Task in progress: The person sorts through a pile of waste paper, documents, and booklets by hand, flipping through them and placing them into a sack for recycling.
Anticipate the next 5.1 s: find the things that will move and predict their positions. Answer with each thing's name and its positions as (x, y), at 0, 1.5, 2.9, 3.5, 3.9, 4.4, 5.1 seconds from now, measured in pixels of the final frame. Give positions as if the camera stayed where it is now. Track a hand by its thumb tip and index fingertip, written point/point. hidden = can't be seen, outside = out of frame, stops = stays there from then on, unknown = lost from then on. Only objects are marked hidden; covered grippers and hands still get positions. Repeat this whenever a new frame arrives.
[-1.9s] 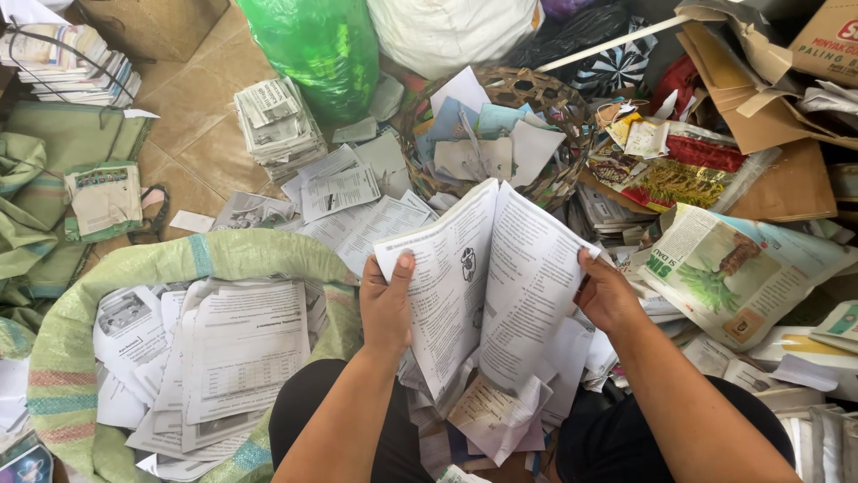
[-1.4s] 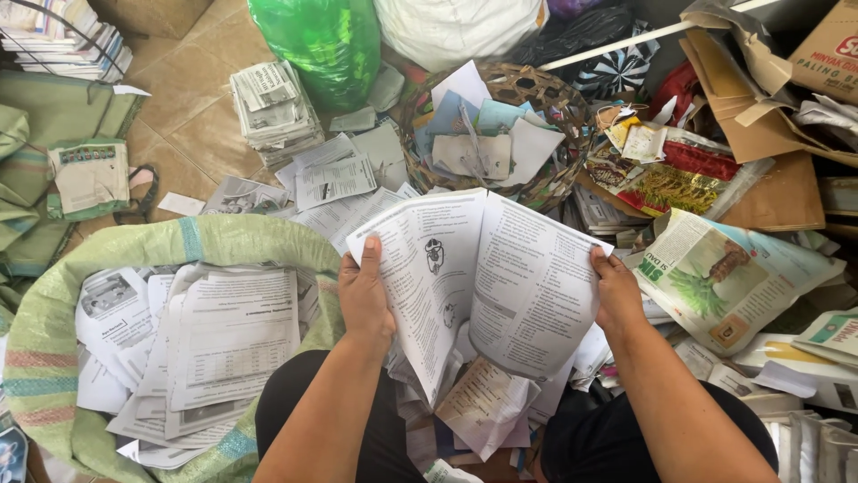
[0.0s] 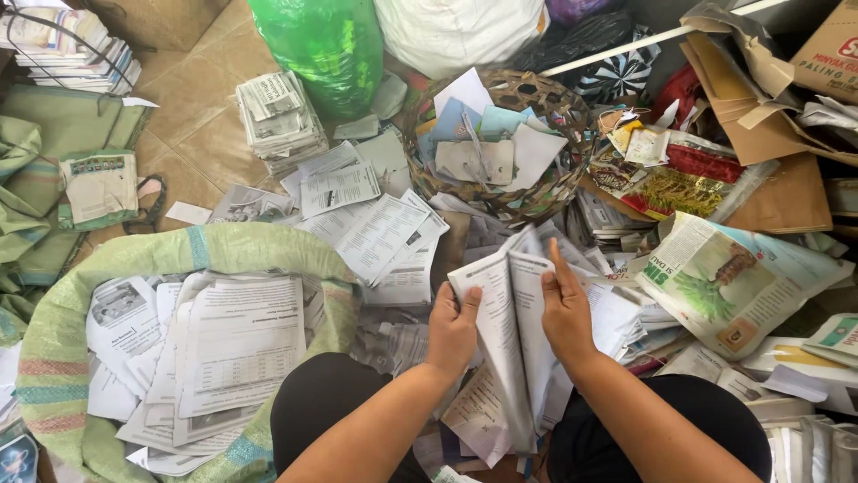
white printed booklet: (509, 322) (502, 295) (497, 301) (517, 318) (523, 288) (500, 275) (496, 303)
left hand: (476, 288)/(478, 287) (506, 313)/(493, 276) (492, 314)/(476, 277) (483, 296)/(488, 288) (425, 263)/(444, 259) (371, 258)/(397, 257) (442, 276)/(451, 274)
right hand: (541, 275)/(546, 246) (498, 334)/(505, 277) (510, 323)/(503, 289) (552, 271)/(546, 266) (633, 247)/(625, 247) (666, 252)/(656, 250) (554, 269)/(545, 271)

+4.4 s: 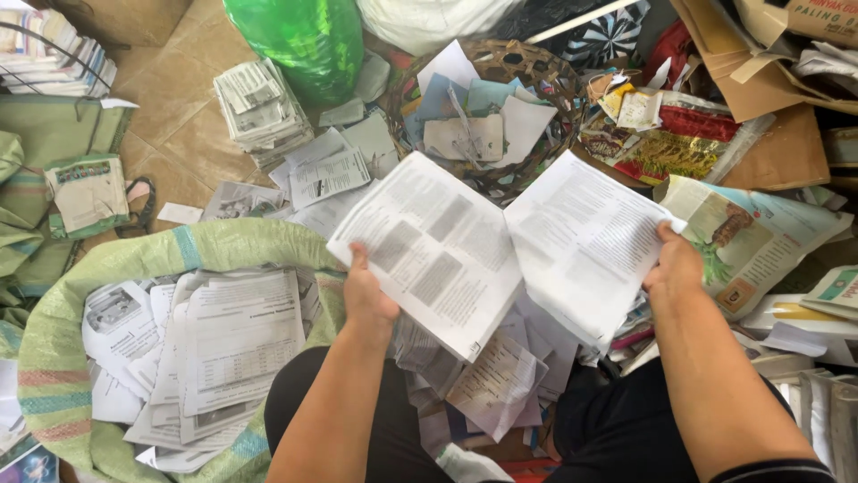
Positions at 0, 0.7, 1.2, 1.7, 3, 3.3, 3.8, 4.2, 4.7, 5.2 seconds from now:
white printed booklet: (493, 255) (491, 284) (485, 307) (489, 294) (493, 291) (493, 291) (493, 292) (498, 291) (516, 291) (465, 259)
left hand: (359, 247)/(387, 243) (433, 261)/(444, 258) (459, 273)/(470, 272) (473, 276)/(480, 270) (482, 280)/(487, 266) (479, 280)/(487, 266) (479, 278)/(487, 266) (483, 280)/(490, 268) (445, 269)/(455, 262) (341, 256)/(356, 252)
right hand: (663, 220)/(653, 220) (548, 246)/(540, 248) (489, 306)/(500, 253) (502, 294)/(490, 270) (496, 307)/(498, 264) (496, 308)/(499, 265) (496, 309)/(500, 264) (510, 297)/(503, 269) (569, 235)/(558, 236) (676, 221)/(673, 219)

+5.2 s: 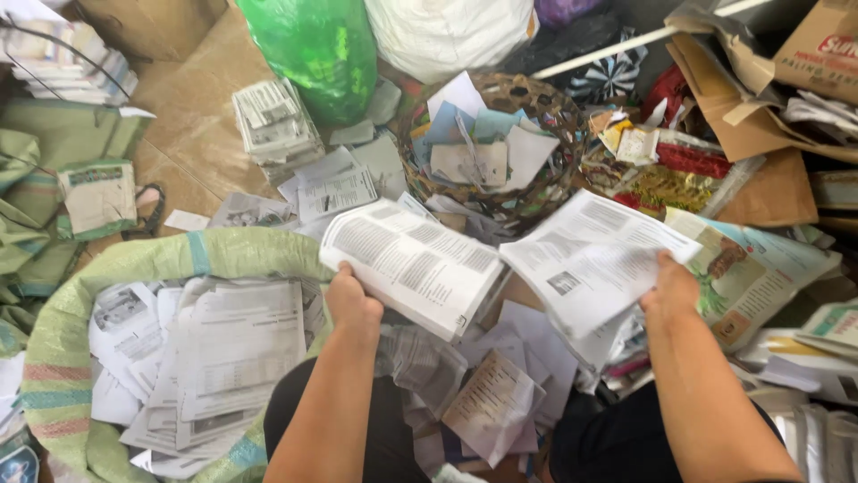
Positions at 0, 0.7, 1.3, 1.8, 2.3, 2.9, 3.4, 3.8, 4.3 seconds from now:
white printed booklet: (463, 272) (493, 296) (494, 298) (494, 304) (495, 305) (501, 308) (502, 270) (466, 269) (479, 284)
left hand: (345, 263)/(358, 261) (468, 280)/(472, 275) (475, 282)/(480, 277) (475, 282)/(482, 277) (477, 285)/(483, 280) (480, 287)/(486, 284) (402, 258)/(411, 250) (344, 254)/(354, 248) (441, 267)/(447, 264)
right hand: (660, 245)/(658, 243) (509, 288)/(501, 291) (496, 310)/(496, 284) (494, 313)/(496, 283) (500, 305)/(498, 289) (520, 281)/(510, 281) (609, 240)/(601, 243) (665, 248)/(666, 243) (537, 267)/(533, 288)

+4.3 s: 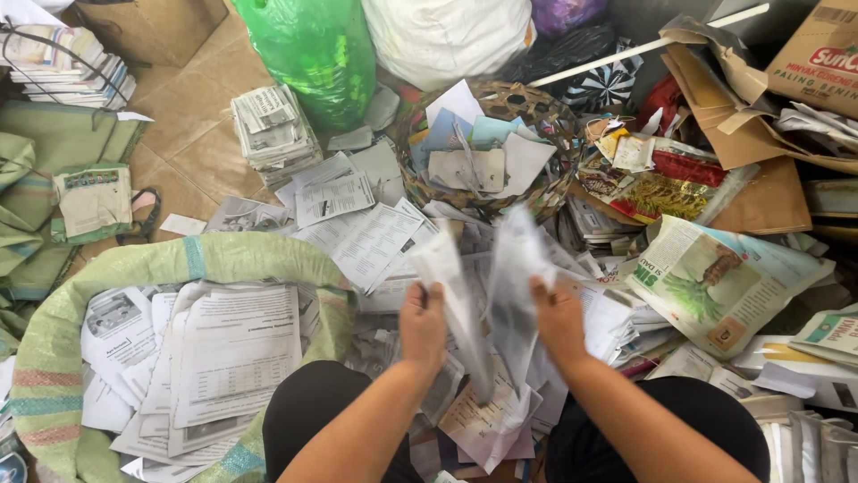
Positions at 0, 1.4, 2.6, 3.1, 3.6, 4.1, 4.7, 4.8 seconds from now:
white printed booklet: (476, 302) (489, 324) (503, 301) (611, 261) (495, 312) (493, 322) stops
left hand: (437, 285)/(443, 282) (477, 304)/(482, 299) (393, 277)/(405, 271) (333, 268)/(337, 263) (471, 295)/(473, 295) (479, 302)/(483, 302) stops
right hand: (536, 285)/(532, 306) (495, 329)/(492, 311) (606, 261)/(600, 260) (689, 252)/(685, 251) (513, 300)/(504, 295) (498, 322)/(495, 311) stops

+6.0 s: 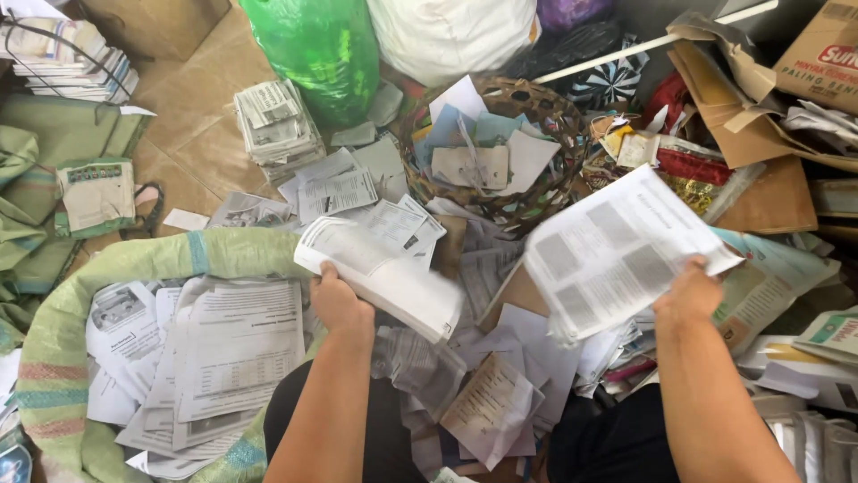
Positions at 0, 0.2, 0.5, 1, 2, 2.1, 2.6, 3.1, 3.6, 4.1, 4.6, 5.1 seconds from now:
white printed booklet: (610, 255) (619, 260) (495, 301) (500, 318) (501, 323) (502, 325) (502, 323) (502, 323) (501, 325) (517, 326) (531, 280) (607, 266)
left hand: (327, 264)/(333, 256) (351, 261)/(354, 258) (459, 290)/(462, 291) (482, 300)/(484, 299) (480, 298)/(485, 299) (482, 299)/(485, 301) (482, 298)/(485, 300) (481, 298)/(484, 297) (487, 299)/(490, 297) (492, 303)/(493, 303) (354, 259)/(368, 255) (371, 261)/(376, 260)
right hand: (692, 255)/(694, 252) (677, 243)/(670, 244) (527, 296)/(523, 308) (499, 324)/(497, 314) (502, 328)/(503, 311) (501, 327)/(503, 309) (501, 328)/(501, 309) (502, 325)/(503, 309) (510, 319)/(506, 306) (542, 282)/(534, 282) (633, 260)/(628, 263) (642, 249)/(638, 258)

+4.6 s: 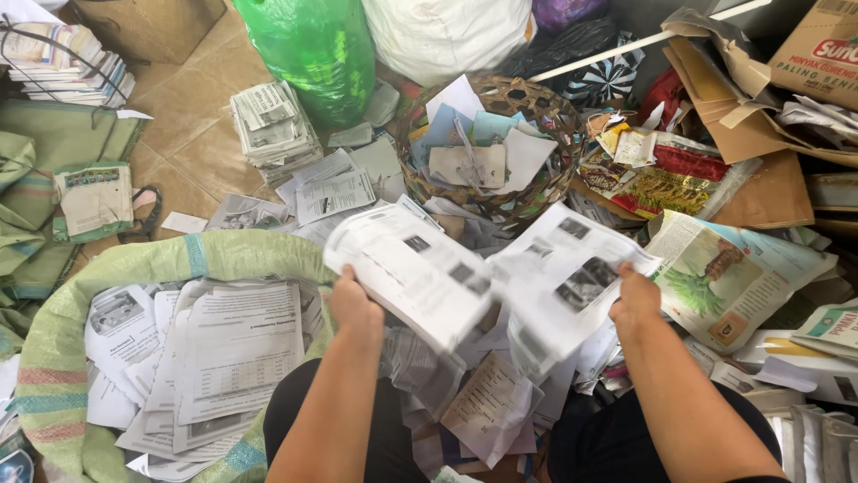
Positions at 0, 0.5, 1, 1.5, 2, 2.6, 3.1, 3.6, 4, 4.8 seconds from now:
white printed booklet: (523, 284) (596, 270) (487, 331) (489, 332) (492, 334) (505, 300) (533, 330) (558, 297) (607, 260) (520, 318)
left hand: (345, 267)/(359, 262) (362, 269)/(367, 267) (481, 311)/(483, 312) (478, 309)/(480, 310) (482, 311)/(484, 312) (363, 272)/(369, 273) (480, 322)/(461, 290) (430, 267)/(452, 273) (447, 271)/(464, 266) (430, 273)/(439, 266)
right hand: (624, 263)/(619, 266) (632, 252)/(628, 261) (500, 319)/(495, 316) (490, 330)/(490, 311) (503, 321)/(498, 313) (607, 269)/(601, 270) (539, 284)/(533, 281) (641, 237)/(627, 219) (754, 161)/(754, 147) (628, 249)/(626, 248)

